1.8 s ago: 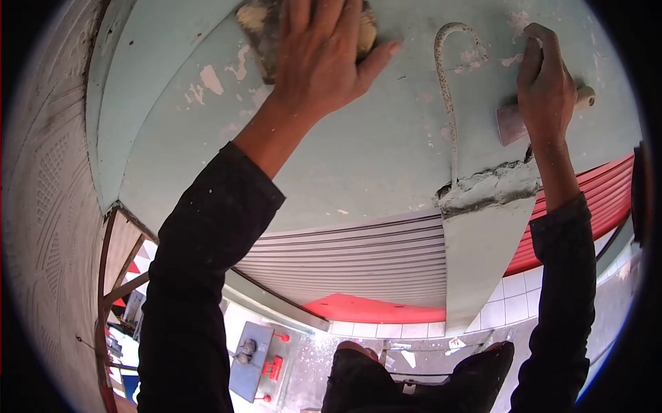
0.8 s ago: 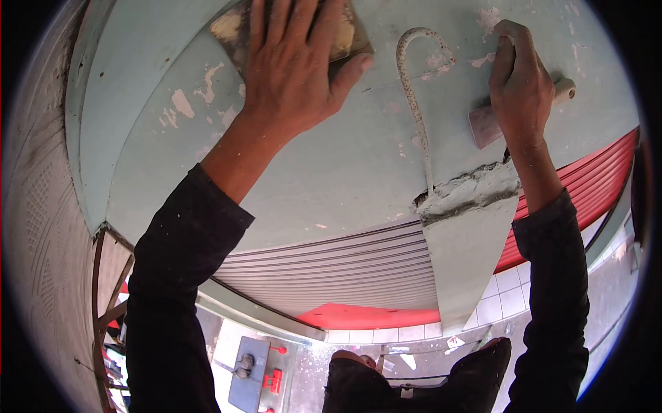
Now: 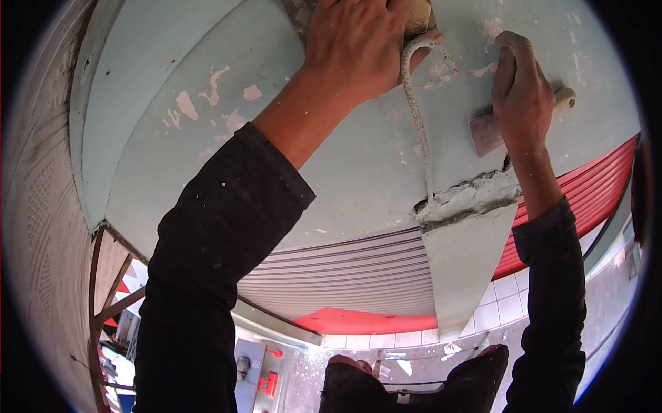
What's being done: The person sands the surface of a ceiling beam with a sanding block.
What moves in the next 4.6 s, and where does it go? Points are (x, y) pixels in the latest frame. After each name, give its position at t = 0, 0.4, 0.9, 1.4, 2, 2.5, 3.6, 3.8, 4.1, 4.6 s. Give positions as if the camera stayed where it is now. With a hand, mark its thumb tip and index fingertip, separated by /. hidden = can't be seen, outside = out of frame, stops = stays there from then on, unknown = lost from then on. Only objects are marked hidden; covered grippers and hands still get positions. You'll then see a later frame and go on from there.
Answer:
worn square sanding block: (362, 12) (215, 85) (263, 67) (199, 124) (261, 74) (337, 50) (155, 155) (191, 129) (279, 85) (196, 161)
left hand: (436, 32)/outside (269, 106)/(238, 48) (332, 89)/(313, 23) (224, 132)/(211, 90) (303, 77)/(296, 23) (355, 43)/outside (173, 159)/(155, 130) (222, 128)/(201, 92) (321, 78)/(312, 28) (224, 184)/(214, 155)
right hand: (504, 48)/(501, 40) (506, 50)/(500, 37) (506, 50)/(500, 37) (508, 50)/(502, 27) (505, 48)/(499, 34) (509, 52)/(503, 34) (515, 55)/(513, 37) (510, 50)/(507, 32) (508, 49)/(505, 32) (514, 47)/(510, 26)

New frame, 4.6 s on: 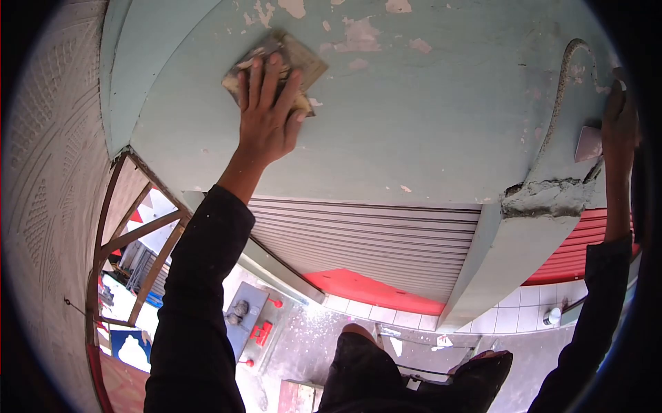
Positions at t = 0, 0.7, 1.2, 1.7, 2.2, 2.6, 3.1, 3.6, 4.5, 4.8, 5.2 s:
worn square sanding block: (275, 74) (261, 74) (441, 52) (265, 94) (460, 31) (375, 83) (409, 45) (406, 52) (323, 39) (350, 161) (303, 104)
left hand: (304, 109)/(302, 71) (303, 90)/(252, 41) (493, 98)/(506, 40) (301, 113)/(270, 70) (513, 72)/(516, 7) (421, 117)/(395, 59) (463, 77)/(426, 3) (446, 50)/outside (383, 46)/outside (384, 170)/(331, 137) (349, 100)/(280, 77)

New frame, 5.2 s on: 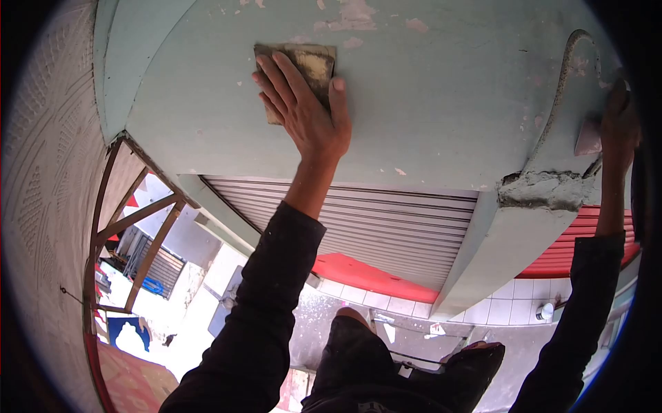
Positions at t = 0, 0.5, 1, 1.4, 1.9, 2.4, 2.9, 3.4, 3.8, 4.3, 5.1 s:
worn square sanding block: (296, 83) (276, 76) (340, 130) (223, 92) (238, 98) (222, 100) (204, 86) (260, 35) (197, 79) (403, 62) (288, 97)
left hand: (344, 80)/(274, 56) (329, 61)/(256, 49) (383, 138)/(318, 106) (243, 70)/(205, 76) (270, 85)/(219, 78) (240, 82)/(210, 83) (207, 71)/(190, 65) (294, 35)/outside (207, 62)/(187, 52) (432, 100)/(462, 66) (316, 119)/(322, 87)

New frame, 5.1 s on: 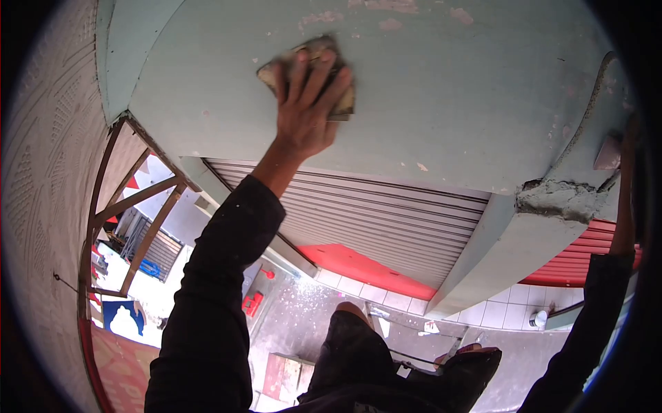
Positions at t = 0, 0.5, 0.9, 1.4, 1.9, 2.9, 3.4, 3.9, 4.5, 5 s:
worn square sanding block: (308, 78) (330, 73) (302, 71) (296, 81) (298, 81) (391, 244) (372, 312) (373, 316) (349, 350) (345, 350)
left hand: (337, 105)/(347, 71) (372, 93)/(349, 47) (343, 69)/(303, 37) (332, 67)/(292, 45) (337, 72)/(297, 45) (392, 256)/(399, 232) (362, 301)/(371, 303) (362, 305)/(369, 305) (333, 360)/(338, 351) (333, 356)/(336, 348)

